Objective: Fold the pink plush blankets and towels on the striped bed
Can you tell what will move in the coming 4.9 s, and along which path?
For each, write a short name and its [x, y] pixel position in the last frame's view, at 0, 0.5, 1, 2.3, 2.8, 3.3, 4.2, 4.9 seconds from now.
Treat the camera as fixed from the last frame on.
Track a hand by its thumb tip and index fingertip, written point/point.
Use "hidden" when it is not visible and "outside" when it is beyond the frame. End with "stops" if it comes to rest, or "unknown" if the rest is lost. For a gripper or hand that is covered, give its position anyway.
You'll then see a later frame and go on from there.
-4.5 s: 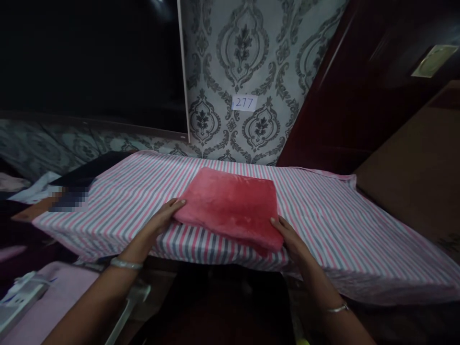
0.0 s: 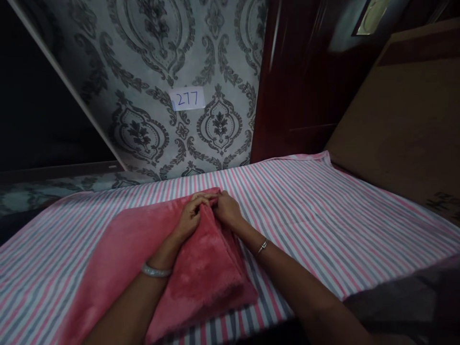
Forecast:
left hand: [211, 206]/[209, 210] [213, 212]/[213, 213] [212, 213]/[215, 214] [202, 221]/[203, 202] [157, 258]/[152, 234] [84, 326]/[95, 299] [88, 319]/[84, 303] [82, 315]/[82, 300]
right hand: [212, 204]/[213, 200] [227, 218]/[226, 219] [231, 263]/[223, 255] [191, 274]/[193, 230] [209, 256]/[210, 231] [234, 304]/[219, 272] [255, 282]/[243, 260] [256, 275]/[244, 255]

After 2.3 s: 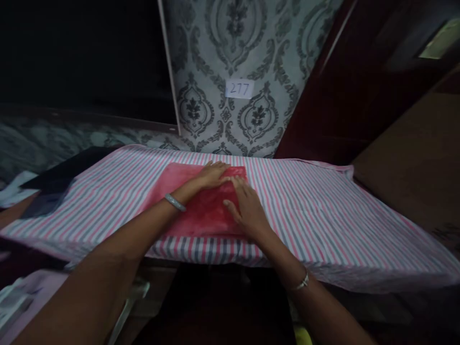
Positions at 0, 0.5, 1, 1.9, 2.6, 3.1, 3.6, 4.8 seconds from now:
folded pink plush blanket: [203, 199] [203, 199] [203, 199] [201, 199] [201, 199] [197, 198] [198, 190] [231, 199]
left hand: [229, 181]/[231, 169] [192, 197]/[189, 183] [152, 214]/[153, 207] [152, 212]/[145, 208] [148, 210]/[144, 206] unknown
right hand: [224, 200]/[228, 178] [227, 206]/[231, 193] [239, 237]/[235, 213] [259, 225]/[252, 216] [261, 220]/[252, 214] [245, 200]/[241, 197] [245, 181]/[247, 169] [244, 181]/[251, 174]

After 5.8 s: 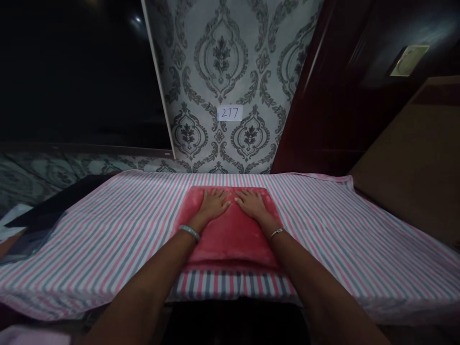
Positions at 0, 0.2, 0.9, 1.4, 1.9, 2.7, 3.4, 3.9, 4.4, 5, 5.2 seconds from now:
left hand: [230, 202]/[228, 192] [229, 203]/[228, 193] [219, 202]/[216, 191] [190, 256]/[203, 237] [183, 255]/[199, 238] [237, 252]/[238, 227] [276, 215]/[278, 201] [275, 207]/[275, 199] [267, 204]/[269, 195] [242, 204]/[245, 194] [242, 205]/[245, 195]
right hand: [235, 198]/[235, 191] [236, 199]/[236, 193] [247, 203]/[247, 194] [274, 260]/[257, 234] [280, 261]/[264, 239] [247, 225]/[251, 209] [256, 243]/[258, 225] [258, 245]/[259, 226] [258, 244]/[255, 227] [232, 253]/[226, 232] [234, 254]/[227, 233]

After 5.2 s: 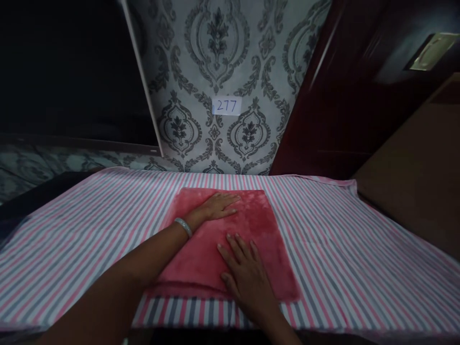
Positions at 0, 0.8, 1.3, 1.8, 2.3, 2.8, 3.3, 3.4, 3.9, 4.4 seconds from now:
folded pink plush blanket: [221, 238] [221, 238] [221, 238] [221, 238] [221, 238] [223, 208] [220, 257] stops
left hand: [237, 212]/[241, 199] [206, 220]/[208, 203] [202, 222]/[205, 204] [187, 248]/[190, 227] [156, 282]/[173, 262] [120, 209]/[138, 180] [175, 172]/[172, 164] [186, 181]/[183, 171] [206, 210]/[202, 198] [202, 207]/[201, 197]
right hand: [226, 272]/[218, 246] [178, 299]/[170, 267] [188, 292]/[181, 261] [254, 257]/[253, 237] [284, 292]/[270, 263] [339, 216]/[330, 186] [280, 177]/[276, 175] [267, 185]/[265, 180] [242, 212]/[242, 201] [245, 213]/[244, 201]

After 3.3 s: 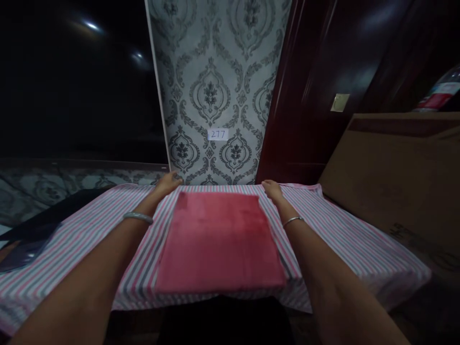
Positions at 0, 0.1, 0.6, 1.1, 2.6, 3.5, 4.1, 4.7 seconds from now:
left hand: [186, 179]/[182, 175] [193, 187]/[190, 180] [207, 210]/[203, 203] [204, 208]/[202, 202] [214, 251]/[214, 232] [222, 210]/[220, 202] [207, 204]/[204, 198] [236, 233]/[232, 221]
right hand: [258, 181]/[256, 180] [250, 187]/[249, 185] [235, 210]/[234, 202] [237, 210]/[235, 203] [235, 194]/[231, 190] [249, 195]/[244, 193] [246, 196]/[240, 195] [242, 206]/[239, 204]

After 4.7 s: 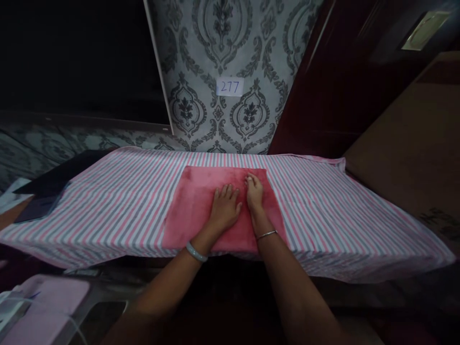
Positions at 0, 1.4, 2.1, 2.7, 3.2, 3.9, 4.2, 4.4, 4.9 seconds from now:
left hand: [241, 203]/[238, 190] [212, 182]/[210, 173] [211, 181]/[210, 172] [257, 189]/[258, 180] [203, 169]/[202, 165] [237, 224]/[237, 203] [227, 220]/[227, 201] [200, 208]/[200, 193] [208, 210]/[206, 195]
right hand: [249, 176]/[246, 174] [244, 174]/[246, 169] [250, 175]/[254, 168] [251, 190]/[253, 179] [250, 188]/[254, 179] [252, 188]/[256, 179] [252, 188]/[257, 179] [252, 188]/[257, 179] [266, 183]/[267, 172]

